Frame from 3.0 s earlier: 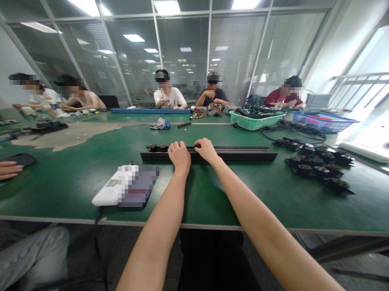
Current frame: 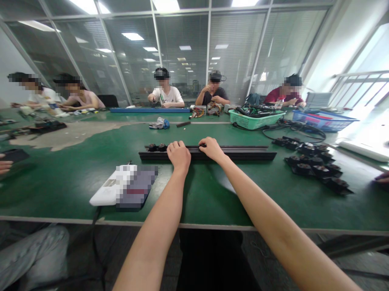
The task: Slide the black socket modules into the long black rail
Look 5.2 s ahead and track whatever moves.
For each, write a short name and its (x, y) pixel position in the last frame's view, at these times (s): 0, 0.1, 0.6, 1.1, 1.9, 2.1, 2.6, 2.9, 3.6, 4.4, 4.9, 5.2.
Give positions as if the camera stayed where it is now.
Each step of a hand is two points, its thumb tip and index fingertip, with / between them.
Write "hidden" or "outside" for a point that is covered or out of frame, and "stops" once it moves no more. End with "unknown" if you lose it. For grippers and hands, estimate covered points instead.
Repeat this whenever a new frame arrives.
black socket module: (203, 145) (203, 145) (204, 145) (206, 145) (206, 145) (207, 145) (208, 145) (208, 145) (210, 145) stops
right hand: (201, 147)/(198, 146) (201, 147)/(198, 146) (203, 147)/(199, 146) (204, 147)/(199, 146) (204, 147)/(200, 146) (205, 147)/(200, 146) (206, 148)/(203, 147) (206, 148)/(202, 147) (207, 148)/(204, 147) stops

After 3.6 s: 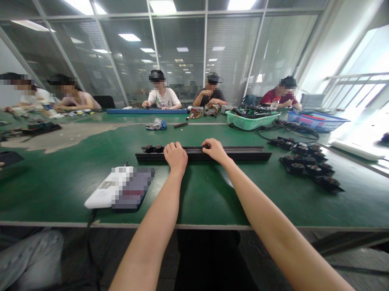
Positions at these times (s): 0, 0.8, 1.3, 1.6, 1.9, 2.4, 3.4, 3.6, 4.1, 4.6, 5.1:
black socket module: (207, 146) (208, 146) (209, 145) (209, 147) (210, 147) (213, 146) (215, 147) (216, 146) (218, 146) (220, 146) (221, 145)
right hand: (204, 149)/(201, 148) (206, 149)/(205, 148) (206, 149)/(204, 148) (206, 149)/(203, 148) (207, 148)/(203, 148) (210, 148)/(206, 148) (212, 148)/(212, 149) (212, 148)/(212, 149) (214, 148)/(214, 148) (216, 148)/(215, 148) (217, 148)/(217, 147)

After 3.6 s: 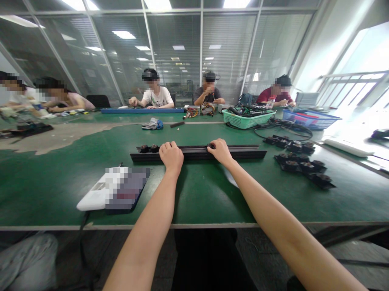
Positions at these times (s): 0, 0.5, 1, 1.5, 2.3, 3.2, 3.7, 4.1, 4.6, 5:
black socket module: (211, 145) (214, 145) (216, 145) (217, 144) (216, 145) (218, 144) stops
right hand: (208, 148)/(208, 148) (210, 147)/(210, 147) (212, 147)/(211, 147) (213, 147)/(213, 146) (212, 148)/(213, 146) (214, 148)/(216, 146) (216, 148)/(217, 146) stops

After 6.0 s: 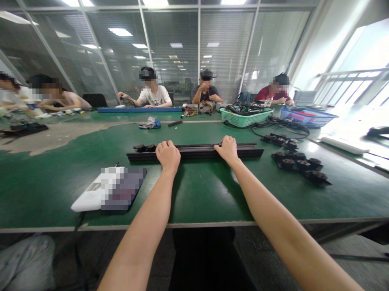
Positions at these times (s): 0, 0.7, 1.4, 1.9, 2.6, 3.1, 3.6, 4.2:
right hand: (218, 145)/(221, 142) (220, 145)/(222, 142) (222, 145)/(224, 141) (222, 144)/(224, 141) (223, 144)/(225, 141) (224, 144)/(225, 141) stops

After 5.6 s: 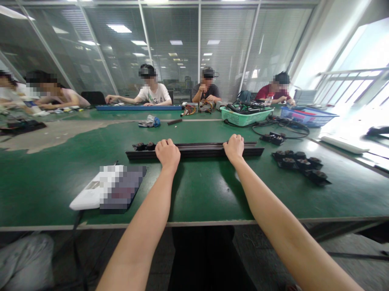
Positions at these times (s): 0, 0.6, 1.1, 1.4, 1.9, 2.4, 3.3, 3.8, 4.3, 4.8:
black socket module: (229, 143) (229, 143) (230, 143) (231, 143) (232, 144) (233, 143) (237, 142) stops
right hand: (229, 143)/(230, 139) (230, 143)/(232, 139) (231, 143)/(232, 139) (231, 143)/(233, 139) (232, 143)/(234, 138) (234, 143)/(236, 139) (232, 143)/(234, 142) (234, 144)/(234, 142) stops

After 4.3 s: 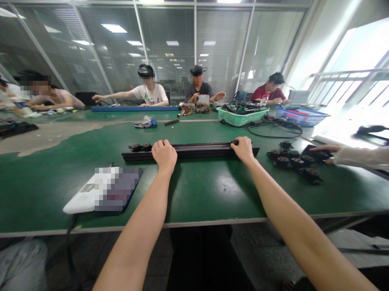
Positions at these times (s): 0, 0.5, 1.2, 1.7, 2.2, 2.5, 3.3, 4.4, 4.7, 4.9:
black socket module: (235, 142) (236, 142) (238, 142) (238, 143) (240, 142) (240, 142) (243, 143) stops
right hand: (232, 144)/(232, 142) (233, 144)/(232, 143) (235, 144)/(234, 143) (235, 144)/(235, 143) (238, 143)/(237, 144) (238, 143)/(237, 143) (240, 143)/(239, 143) (243, 143)/(241, 143) stops

